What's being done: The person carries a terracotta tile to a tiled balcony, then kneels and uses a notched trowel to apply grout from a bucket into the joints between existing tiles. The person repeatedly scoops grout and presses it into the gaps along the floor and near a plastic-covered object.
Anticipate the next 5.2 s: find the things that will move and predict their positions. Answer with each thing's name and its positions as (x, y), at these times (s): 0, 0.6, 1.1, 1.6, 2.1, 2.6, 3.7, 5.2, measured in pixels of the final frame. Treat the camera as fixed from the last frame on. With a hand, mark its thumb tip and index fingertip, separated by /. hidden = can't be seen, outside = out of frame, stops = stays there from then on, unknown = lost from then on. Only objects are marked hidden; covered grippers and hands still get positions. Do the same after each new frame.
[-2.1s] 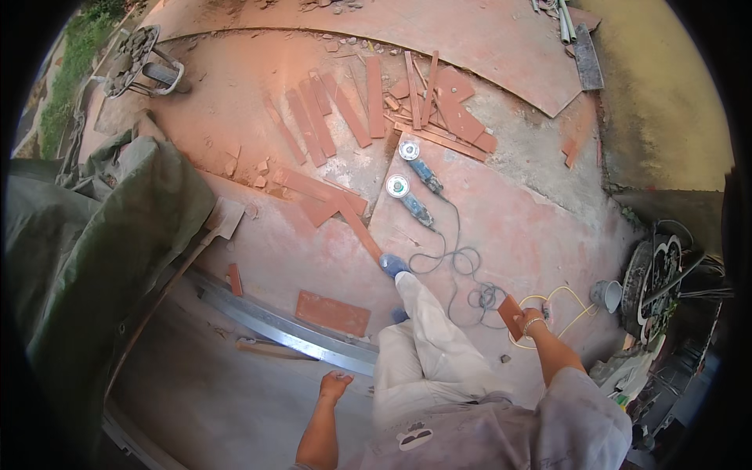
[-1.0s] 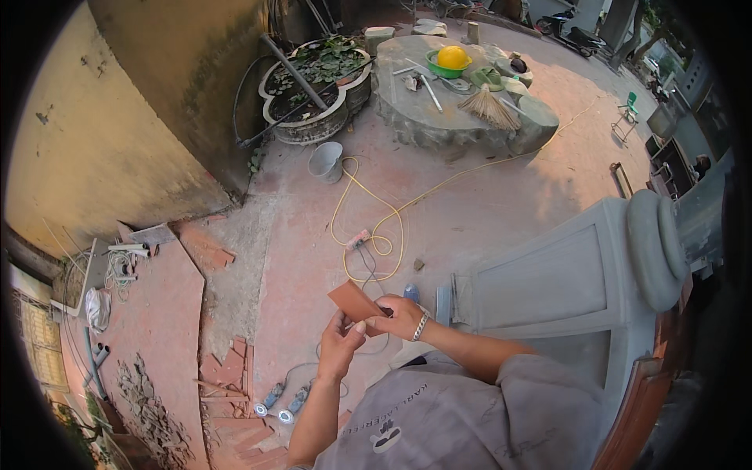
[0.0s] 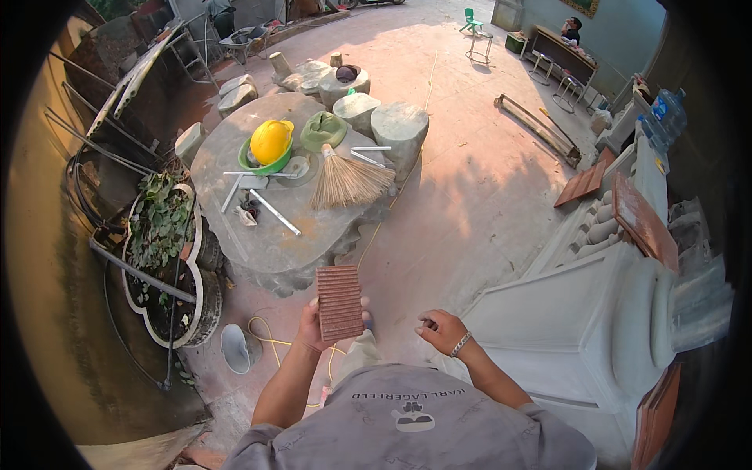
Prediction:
small ribbed terracotta tile: (340, 302) (444, 149) (505, 108) (540, 81) (576, 79) (596, 89) (669, 148) (711, 277)
left hand: (313, 303)/(355, 290) (446, 151)/(448, 148) (503, 99)/(508, 111) (537, 73)/(544, 85) (572, 72)/(581, 84) (594, 82)/(599, 94) (670, 145)/(668, 153) (713, 277)/(709, 280)
right hand: (416, 335)/(419, 323) (472, 234)/(475, 233) (540, 161)/(541, 165) (539, 213)/(535, 220) (576, 167)/(574, 173) (603, 136)/(602, 140) (644, 181)/(641, 181) (658, 239)/(656, 240)

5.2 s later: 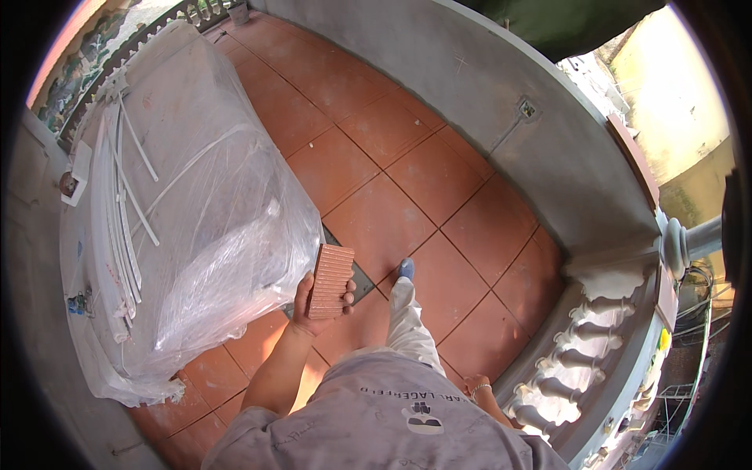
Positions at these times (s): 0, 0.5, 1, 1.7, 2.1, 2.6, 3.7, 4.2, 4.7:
small ribbed terracotta tile: (331, 281) (326, 124) (304, 40) (272, 1) outside outside (201, 6) (201, 6) (196, 1)
left hand: (306, 273)/(348, 273) (306, 118)/(337, 120) (290, 39)/(312, 39) (262, 1)/outside outside outside (195, 7)/(204, 5) (196, 8)/(203, 6) (194, 2)/(200, 1)
right hand: (466, 391)/(466, 389) (467, 175)/(468, 174) (425, 113)/(425, 121) (355, 30)/(357, 31) (327, 19)/(328, 20) (310, 12)/(311, 14) outside outside outside/(217, 1)

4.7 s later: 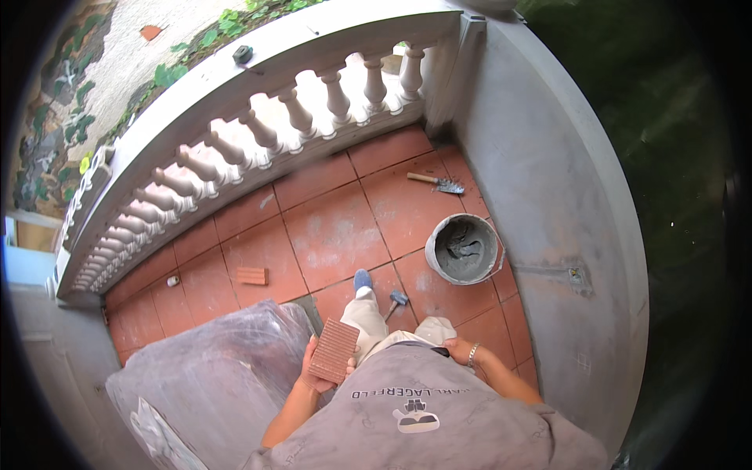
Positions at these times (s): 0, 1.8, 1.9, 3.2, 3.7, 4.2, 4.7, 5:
small ribbed terracotta tile: (334, 350) (421, 149) (423, 148) (430, 145) (429, 142) (426, 140) (420, 142) (418, 138)
notched trowel with wooden handle: (437, 183) (438, 195) (438, 195) (419, 151) (421, 146) (419, 148) (426, 148) (429, 147)
left hand: (313, 334)/(352, 336) (419, 138)/(425, 157) (421, 136)/(428, 155) (430, 137)/(437, 152) (429, 133)/(435, 149) (426, 132)/(432, 146) (420, 132)/(427, 149) (417, 127)/(426, 145)
right hand: (438, 346)/(440, 353) (422, 189)/(427, 189) (422, 189)/(427, 190) (416, 144)/(414, 147) (420, 139)/(416, 139) (416, 140)/(413, 142) (424, 140)/(421, 142) (426, 141)/(424, 143)

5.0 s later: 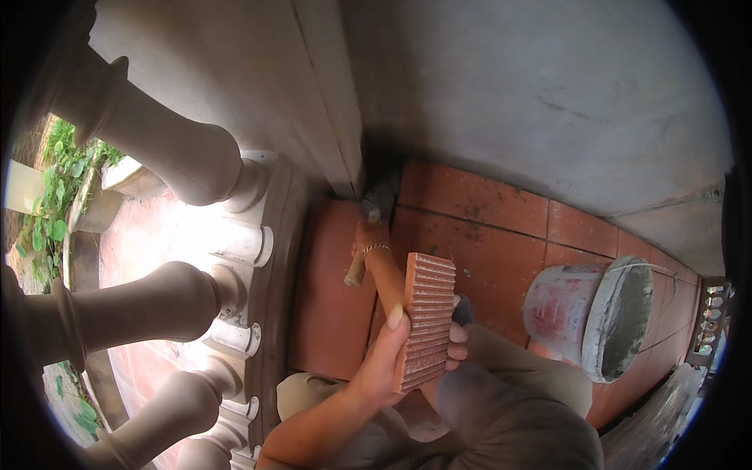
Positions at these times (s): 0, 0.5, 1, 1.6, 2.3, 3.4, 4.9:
small ribbed terracotta tile: (425, 321) (432, 318) (407, 315) (403, 317) (398, 310) (487, 294) (455, 255)
notched trowel with wooden handle: (374, 213) (366, 229) (365, 213) (372, 207) (371, 206) (604, 322) hidden
left hand: (387, 304)/(453, 301) (393, 300)/(452, 302) (355, 298)/(432, 298) (345, 304)/(429, 301) (342, 293)/(425, 293) (447, 257)/(522, 284) (430, 226)/(480, 251)
right hand: (364, 216)/(362, 220) (360, 234)/(361, 236) (356, 226)/(362, 228) (355, 221)/(365, 222) (358, 213)/(373, 213) (609, 316)/(602, 308) unknown

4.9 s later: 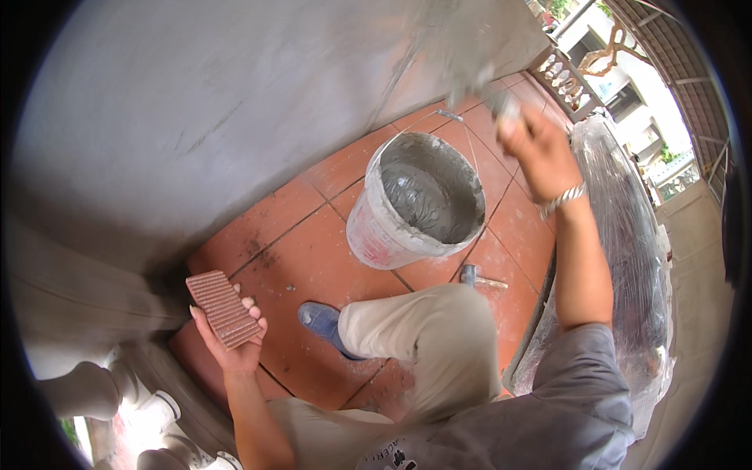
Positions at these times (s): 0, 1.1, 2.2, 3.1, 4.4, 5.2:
small ribbed terracotta tile: (223, 308) (218, 313) (205, 322) (232, 394) (229, 386) (225, 372)
notched trowel with wooden handle: (491, 94) (423, 195) (472, 193) (213, 292) (219, 283) (339, 185)
left hand: (192, 309)/(235, 288) (188, 313)/(226, 294) (178, 326)/(216, 303) (213, 410)/(245, 371) (210, 402)/(243, 370) (194, 378)/(231, 351)
right hand: (496, 123)/(497, 123) (426, 199)/(438, 207) (488, 200)/(484, 209) (220, 302)/(219, 286) (232, 299)/(227, 281) (352, 233)/(357, 211)

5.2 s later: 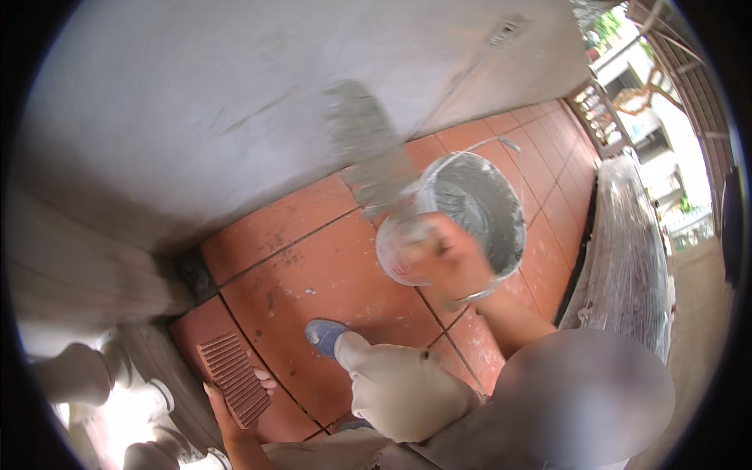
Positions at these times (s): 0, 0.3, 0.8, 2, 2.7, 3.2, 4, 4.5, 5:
small ribbed terracotta tile: (234, 378) (243, 359) (244, 355) (268, 397) (241, 417) (242, 405) (210, 378) (209, 304) (203, 269)
notched trowel with wooden handle: (397, 200) (507, 217) (467, 214) (258, 237) (233, 257) (245, 275) (278, 249) (316, 246) (317, 247)
left hand: (200, 382)/(243, 355) (206, 355)/(253, 338) (210, 351)/(255, 336) (249, 406)/(279, 374) (223, 436)/(255, 398) (222, 420)/(257, 389) (180, 390)/(213, 353) (221, 299)/(214, 300) (219, 266)/(189, 281)
right hand: (405, 255)/(410, 231) (522, 230)/(529, 228) (469, 218)/(479, 225) (288, 270)/(285, 250) (243, 262)/(240, 255) (265, 280)/(258, 272) (280, 264)/(288, 256) (317, 257)/(325, 255) (323, 260)/(329, 254)

